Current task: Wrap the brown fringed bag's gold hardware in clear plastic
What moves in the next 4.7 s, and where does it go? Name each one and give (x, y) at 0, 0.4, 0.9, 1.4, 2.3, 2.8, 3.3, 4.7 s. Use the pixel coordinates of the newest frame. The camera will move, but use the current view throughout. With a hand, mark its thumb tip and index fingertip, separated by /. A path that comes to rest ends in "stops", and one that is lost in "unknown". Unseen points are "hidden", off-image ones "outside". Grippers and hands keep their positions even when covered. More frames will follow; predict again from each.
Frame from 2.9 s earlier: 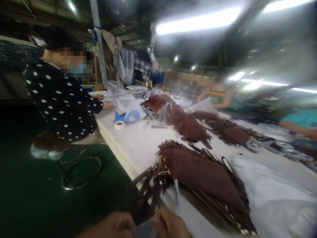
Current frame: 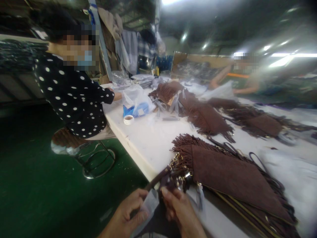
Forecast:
small clear plastic sleeve: (149, 206) (142, 204) (144, 203) (153, 211) (166, 197) (176, 188) (179, 184) (188, 182)
brown bag strap with gold clasp: (169, 184) (171, 187) (172, 189) (175, 191) (179, 185) (183, 184) (187, 181) hidden
left hand: (149, 213)/(150, 218) (140, 209)/(142, 215) (143, 209)/(145, 214) (151, 209)/(155, 221) (166, 193)/(167, 206) (177, 183)/(180, 195) (182, 179)/(182, 192) (190, 174)/(190, 183)
right hand: (163, 188)/(162, 193) (167, 186)/(163, 186) (166, 188)/(163, 192) (166, 194)/(163, 197) (183, 182)/(179, 187) (188, 185)/(180, 187) (191, 190)/(189, 177) (190, 189)/(186, 191)

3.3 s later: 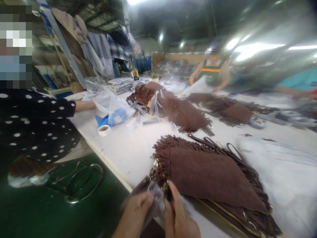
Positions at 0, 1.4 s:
small clear plastic sleeve: (156, 199) (165, 194)
left hand: (156, 194)/(159, 208) (165, 186)/(167, 195)
right hand: (169, 203)/(168, 186) (167, 202)/(166, 204)

